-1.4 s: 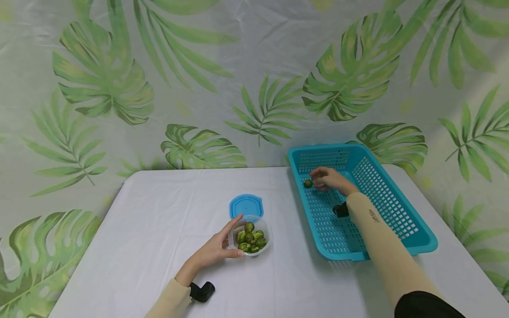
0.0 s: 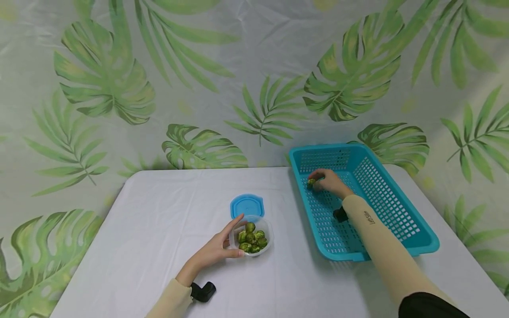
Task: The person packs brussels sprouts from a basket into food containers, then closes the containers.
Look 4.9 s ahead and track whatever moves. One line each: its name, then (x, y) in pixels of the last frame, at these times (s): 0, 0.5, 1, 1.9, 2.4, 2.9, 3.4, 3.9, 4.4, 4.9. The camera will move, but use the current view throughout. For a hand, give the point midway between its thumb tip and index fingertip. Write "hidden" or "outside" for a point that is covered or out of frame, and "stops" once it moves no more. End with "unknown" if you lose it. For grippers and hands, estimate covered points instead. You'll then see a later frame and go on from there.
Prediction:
green brussels sprout: (312, 182) (314, 175) (317, 174) (307, 184) (292, 193) (276, 203) (263, 218) (255, 231) (252, 242) (248, 247)
right hand: (314, 182) (316, 173) (319, 171) (309, 181) (295, 190) (279, 199) (265, 215) (259, 229) (256, 239) (262, 223)

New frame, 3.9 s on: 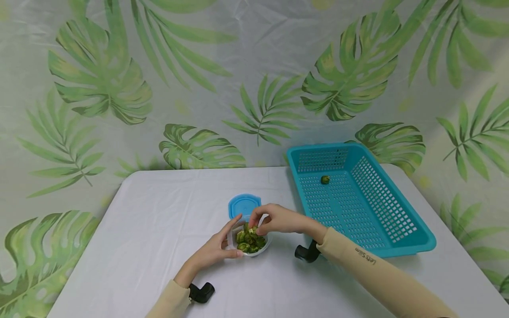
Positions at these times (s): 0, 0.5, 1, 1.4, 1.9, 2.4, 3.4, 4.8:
green brussels sprout: (254, 231) (251, 242) (247, 247) stops
right hand: (257, 229) (255, 239) (260, 223) (269, 209) (285, 196) (300, 187) (325, 172) (327, 178)

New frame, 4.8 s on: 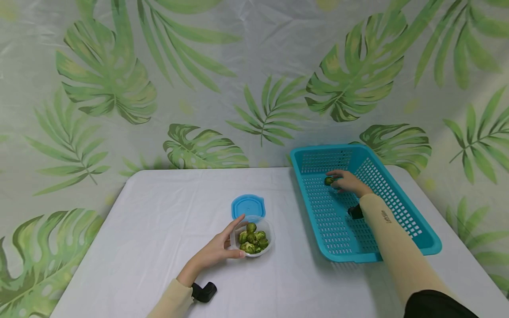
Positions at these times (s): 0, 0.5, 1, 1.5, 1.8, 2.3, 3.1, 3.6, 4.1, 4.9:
green brussels sprout: (328, 181) (328, 182) (328, 178) (330, 176) (329, 176) (326, 178) (310, 186) (300, 191) (287, 202) (269, 214)
right hand: (331, 180) (329, 182) (329, 175) (331, 174) (330, 173) (327, 175) (313, 183) (303, 187) (290, 198) (270, 211)

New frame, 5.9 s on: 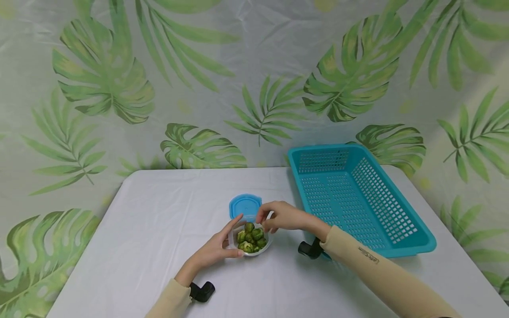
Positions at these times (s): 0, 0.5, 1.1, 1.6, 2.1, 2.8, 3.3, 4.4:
blue plastic container lid: (246, 207) (246, 207) (246, 207) (246, 207) (246, 207) (247, 202) (250, 195) (249, 222)
left hand: (246, 231) (248, 230) (240, 211) (233, 200) (234, 200) (235, 196) (236, 189) (239, 219)
right hand: (264, 223) (266, 208) (266, 200) (266, 197) (268, 199) (267, 197) (271, 192) (267, 212)

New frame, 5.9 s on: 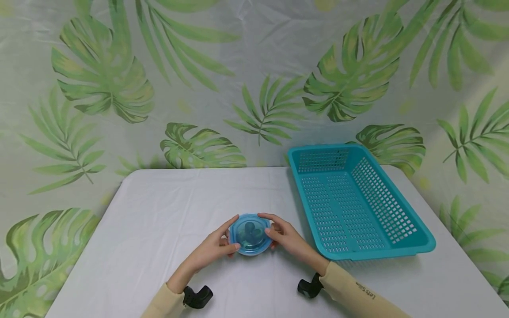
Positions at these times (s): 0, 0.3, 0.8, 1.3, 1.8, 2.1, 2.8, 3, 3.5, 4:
left hand: (243, 229) (244, 229) (244, 229) (246, 229) (248, 231) (248, 230) (245, 228) (243, 228) (241, 223) (238, 194)
right hand: (265, 222) (264, 221) (265, 222) (264, 224) (265, 225) (265, 225) (266, 224) (266, 224) (269, 218) (281, 196)

